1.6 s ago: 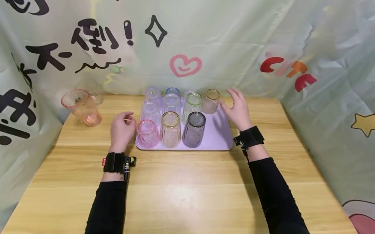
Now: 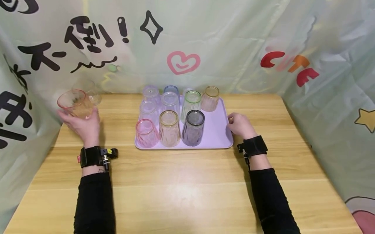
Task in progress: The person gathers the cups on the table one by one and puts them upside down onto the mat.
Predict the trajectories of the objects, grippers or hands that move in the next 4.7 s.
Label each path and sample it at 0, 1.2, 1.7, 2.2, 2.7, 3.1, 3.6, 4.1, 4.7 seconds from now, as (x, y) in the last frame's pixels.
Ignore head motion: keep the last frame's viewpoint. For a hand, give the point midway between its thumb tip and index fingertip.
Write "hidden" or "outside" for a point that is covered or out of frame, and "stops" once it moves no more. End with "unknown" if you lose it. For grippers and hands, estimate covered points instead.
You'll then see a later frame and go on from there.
tall pink glass: (77, 106) (79, 105) (89, 98) (96, 88) (112, 86) (128, 88) (152, 95) (169, 101) (174, 100)
left hand: (77, 109) (75, 107) (84, 99) (94, 92) (113, 93) (129, 94) (150, 99) (163, 103) (162, 103)
right hand: (232, 121) (232, 121) (232, 122) (232, 121) (234, 99) (221, 92) (196, 98) (182, 110) (192, 106)

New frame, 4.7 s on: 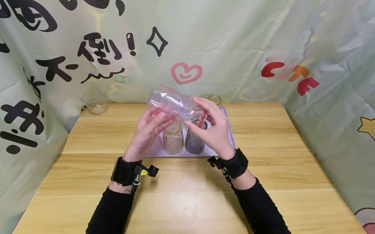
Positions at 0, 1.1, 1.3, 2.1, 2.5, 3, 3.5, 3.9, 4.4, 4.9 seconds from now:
tall pink glass: (178, 107) (239, 95) (238, 102) (224, 118) (218, 120) stops
left hand: (166, 110) (132, 116) (135, 122) (142, 131) (144, 131) (144, 132) (143, 130) (133, 117) (105, 107) (92, 100)
right hand: (194, 113) (253, 89) (249, 92) (227, 107) (220, 110) (216, 110) (224, 100) (239, 98) (234, 117) (233, 126)

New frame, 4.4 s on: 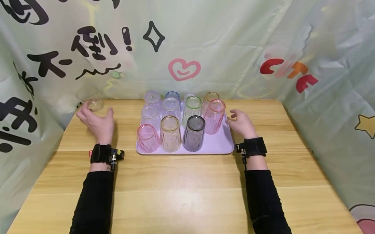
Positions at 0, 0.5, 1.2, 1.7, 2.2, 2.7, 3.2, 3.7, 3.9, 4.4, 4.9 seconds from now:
clear glass: (90, 98) (90, 98) (89, 94) (90, 92) (102, 93) (122, 89) (136, 87) (145, 92) (151, 93) (167, 103) (181, 107)
left hand: (101, 104) (87, 97) (92, 95) (92, 94) (101, 90) (121, 87) (136, 89) (145, 92) (149, 95) (164, 102) (180, 106)
right hand: (232, 115) (231, 124) (232, 125) (231, 125) (231, 125) (231, 125) (235, 113) (234, 95) (224, 95) (199, 108) (190, 114)

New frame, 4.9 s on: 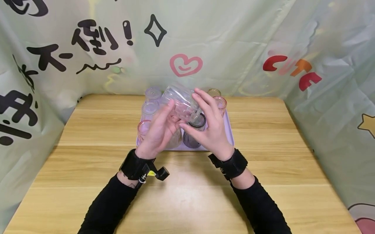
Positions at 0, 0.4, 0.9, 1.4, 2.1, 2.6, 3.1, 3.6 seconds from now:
clear glass: (182, 103) (185, 105) (204, 99) (225, 96) (233, 109) (225, 127) (219, 133) hidden
left hand: (180, 102) (183, 105) (165, 93) (141, 92) (135, 116) (140, 119) (143, 120) unknown
right hand: (190, 111) (192, 110) (214, 101) (233, 91) (238, 105) (226, 124) (223, 130) unknown

